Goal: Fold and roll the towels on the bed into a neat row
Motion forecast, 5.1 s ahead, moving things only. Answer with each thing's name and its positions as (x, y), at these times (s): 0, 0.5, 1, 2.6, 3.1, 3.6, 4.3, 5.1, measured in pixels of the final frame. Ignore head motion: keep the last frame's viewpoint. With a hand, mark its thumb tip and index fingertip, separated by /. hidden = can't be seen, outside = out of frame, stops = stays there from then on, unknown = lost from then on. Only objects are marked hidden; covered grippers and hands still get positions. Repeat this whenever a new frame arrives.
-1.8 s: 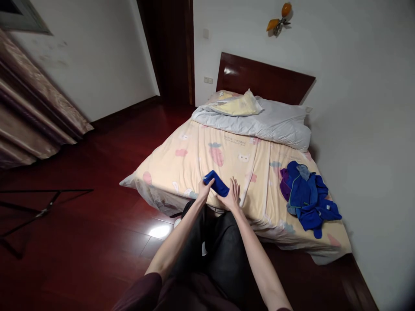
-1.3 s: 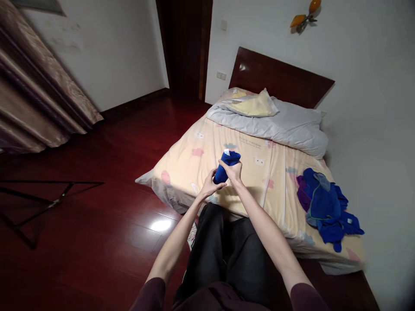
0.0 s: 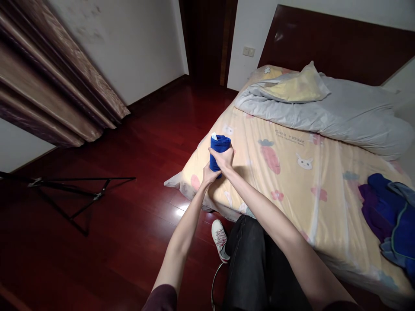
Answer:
blue towel with white tag: (219, 150) (219, 150) (216, 151) (210, 157) stops
blue towel with green edging: (405, 232) (405, 232) (405, 232) (405, 232) outside outside outside outside
left hand: (223, 170)/(217, 165) (224, 171)/(209, 155) (224, 169)/(219, 163) unknown
right hand: (209, 147)/(220, 140) (212, 146)/(230, 136) (221, 159)/(239, 148) (413, 261)/(400, 246) outside unknown

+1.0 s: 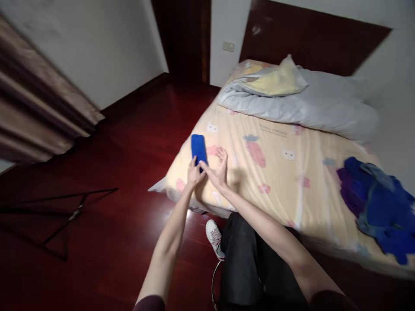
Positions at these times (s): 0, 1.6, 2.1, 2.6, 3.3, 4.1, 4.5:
blue towel with white tag: (199, 150) (193, 156) stops
blue towel with green edging: (383, 207) (383, 207) (400, 203) outside outside outside outside
right hand: (200, 160)/(219, 146) (379, 228)/(369, 218) outside unknown

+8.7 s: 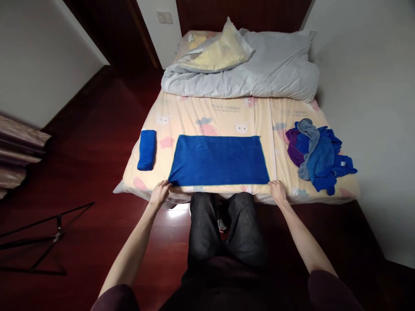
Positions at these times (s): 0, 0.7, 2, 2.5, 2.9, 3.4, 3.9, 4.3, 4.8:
left hand: (167, 188)/(172, 187) (209, 171)/(210, 163) (230, 169)/(233, 160) (181, 165)/(181, 157) (240, 162)/(240, 155) (194, 146)/(190, 139) (191, 143)/(187, 137) (191, 143)/(187, 136) (190, 157)/(185, 151)
right hand: (273, 186)/(268, 185) (208, 168)/(204, 160) (259, 167)/(259, 160) (259, 167)/(258, 160) (259, 167)/(258, 160) (259, 167)/(258, 160) (242, 159)/(242, 151) (243, 144)/(244, 137) (252, 157)/(254, 149)

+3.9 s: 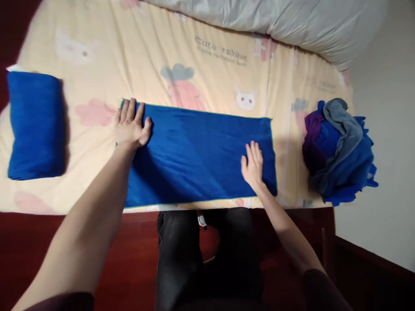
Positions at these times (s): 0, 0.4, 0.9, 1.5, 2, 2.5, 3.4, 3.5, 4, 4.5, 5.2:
blue towel with green edging: (198, 155) (198, 155) (198, 155) (198, 155) (198, 155) (198, 155) (198, 155) (198, 155) (203, 159) (205, 157) (211, 166)
left hand: (152, 119)/(142, 103) (150, 119)/(142, 103) (150, 150)/(138, 134) (132, 188)/(121, 168) (190, 278)/(186, 256) (216, 219)/(216, 218) (210, 201)/(214, 196) (210, 201)/(213, 197) (209, 201)/(212, 196) (209, 204)/(212, 198) (192, 234)/(194, 226)
right hand: (243, 157)/(244, 143) (245, 129)/(249, 116) (256, 152)/(261, 139) (267, 183)/(273, 171) (244, 246)/(247, 223) (243, 245)/(247, 223) (220, 133)/(215, 130) (214, 124)/(211, 121) (208, 113)/(209, 115) (211, 105)/(209, 100) (237, 68)/(236, 67)

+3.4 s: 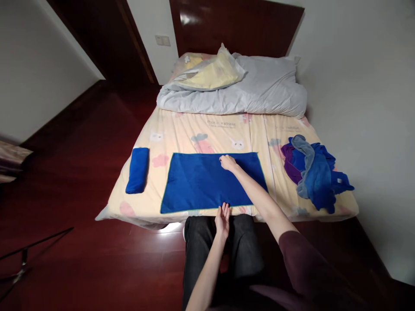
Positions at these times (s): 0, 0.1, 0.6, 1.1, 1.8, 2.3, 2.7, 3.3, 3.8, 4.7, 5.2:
blue towel with green edging: (215, 181) (215, 181) (214, 180) (215, 178) (218, 176) (224, 181) (240, 192) (251, 231) (228, 227) (216, 182) (217, 184)
left hand: (221, 208)/(223, 204) (221, 209)/(222, 205) (220, 208)/(221, 205) (220, 210)/(221, 205) (210, 209)/(211, 209) (169, 175)/(169, 178) (161, 144)/(155, 144) (163, 192)/(158, 178) (168, 185)/(164, 179) (185, 203)/(183, 204) (187, 204)/(182, 211)
right hand: (222, 162)/(220, 161) (219, 159)/(217, 157) (215, 154)/(216, 155) (217, 149)/(215, 147) (225, 134)/(225, 134) (269, 132)/(269, 133) (309, 159)/(306, 153) (330, 205)/(322, 190) (288, 192)/(289, 184) (247, 201)/(253, 197) (247, 201)/(254, 199)

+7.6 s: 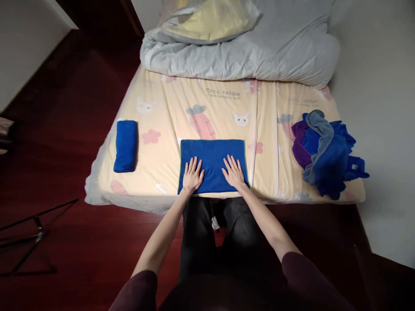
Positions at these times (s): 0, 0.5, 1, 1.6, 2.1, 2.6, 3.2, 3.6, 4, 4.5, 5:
blue towel with green edging: (213, 166) (216, 169) (215, 172) (215, 174) (215, 173) stops
left hand: (203, 169)/(201, 159) (182, 190)/(180, 185) (183, 191)/(180, 196) (187, 198)/(184, 189) (181, 195)/(185, 191) (181, 185)/(183, 183) (178, 184)/(180, 186) (178, 185)/(180, 186) (179, 185)/(179, 183) (187, 194)/(190, 181) (184, 190)/(191, 179)
right hand: (224, 166)/(226, 156) (250, 187)/(250, 182) (249, 189)/(252, 187) (245, 196)/(243, 189) (249, 194)/(242, 187) (248, 184)/(245, 182) (248, 182)/(251, 188) (249, 182)/(252, 189) (249, 182)/(249, 181) (242, 191)/(238, 184) (246, 186)/(240, 180)

